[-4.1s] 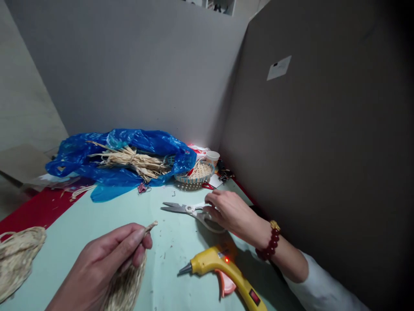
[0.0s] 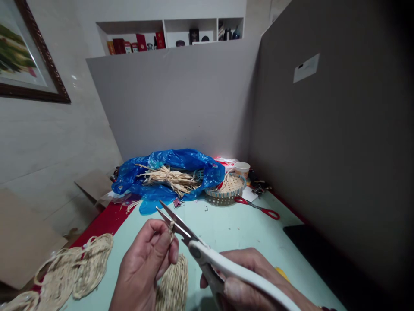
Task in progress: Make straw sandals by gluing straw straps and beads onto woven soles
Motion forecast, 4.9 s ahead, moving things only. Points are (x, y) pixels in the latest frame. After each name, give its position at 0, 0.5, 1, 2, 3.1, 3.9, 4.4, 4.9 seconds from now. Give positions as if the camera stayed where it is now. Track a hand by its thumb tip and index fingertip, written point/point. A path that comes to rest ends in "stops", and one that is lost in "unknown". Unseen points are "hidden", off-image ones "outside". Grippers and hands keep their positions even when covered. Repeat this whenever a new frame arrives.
braided straw strap: (171, 228) (178, 231) (184, 238) (202, 253) (202, 259) (177, 261) (173, 265) (175, 275)
white-handled scissors: (206, 258) (206, 255) (212, 249) (241, 220) stops
left hand: (173, 226)/(170, 234) (183, 233)/(177, 235) (182, 231)/(179, 241) (206, 252)/(201, 260) (196, 260)/(195, 271) (166, 262)/(169, 265) (168, 264)/(168, 267) (165, 276)/(164, 281)
right hand: (222, 282)/(212, 304) (223, 286)/(200, 283) (223, 272)/(217, 282) (205, 252)/(204, 265) (214, 244)/(214, 254) (192, 270)/(193, 273) (189, 271)/(186, 277) (196, 274)/(187, 286)

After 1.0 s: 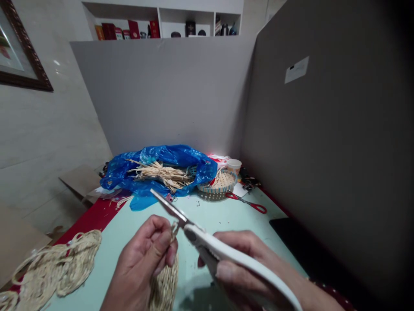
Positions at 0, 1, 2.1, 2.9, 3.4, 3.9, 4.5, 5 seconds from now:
braided straw strap: (175, 230) (192, 244) (192, 249) (167, 252) (163, 257) (165, 266) (164, 268) (161, 286)
white-handled scissors: (202, 239) (231, 213) stops
left hand: (173, 223)/(170, 233) (196, 243)/(191, 250) (186, 250)/(185, 261) (156, 253)/(159, 257) (158, 256)/(158, 259) (155, 267)/(154, 272) (159, 266)/(160, 270) (158, 278)/(155, 292)
right hand: (211, 258)/(205, 269) (194, 242)/(194, 255) (204, 235)/(203, 244) (182, 260)/(182, 263) (179, 262)/(175, 267) (185, 264)/(176, 275) (184, 265)/(177, 277) (177, 300)/(173, 302)

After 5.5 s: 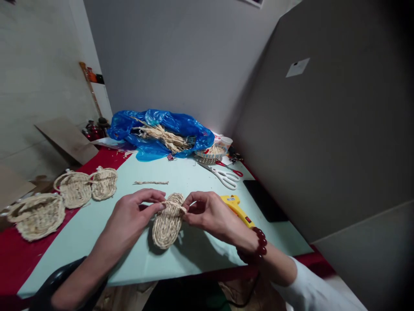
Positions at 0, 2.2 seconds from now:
braided straw strap: (173, 205) (207, 193)
woven straw sole: (168, 222) (165, 203)
left hand: (165, 202)/(166, 202) (178, 188)/(168, 182)
right hand: (183, 219)/(184, 217) (236, 219)/(238, 216)

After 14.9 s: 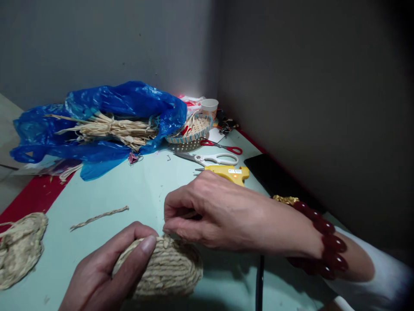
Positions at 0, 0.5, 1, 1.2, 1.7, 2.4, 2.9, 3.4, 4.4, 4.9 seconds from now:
braided straw strap: (168, 238) hidden hidden hidden (178, 243) (120, 252) (121, 244) (126, 218) (131, 224) (124, 229)
woven straw sole: hidden hidden hidden (154, 258) (139, 250) (116, 238) (123, 235) (120, 223) (135, 223) (127, 226)
right hand: (173, 221)/(185, 238) (173, 226)/(193, 238) (174, 224)/(195, 242) (172, 223)/(190, 241) (167, 230)/(161, 238) (134, 290)/(133, 306) (126, 282)/(123, 287) (150, 231)/(134, 240) (146, 227)/(140, 230) (145, 230)/(130, 233)

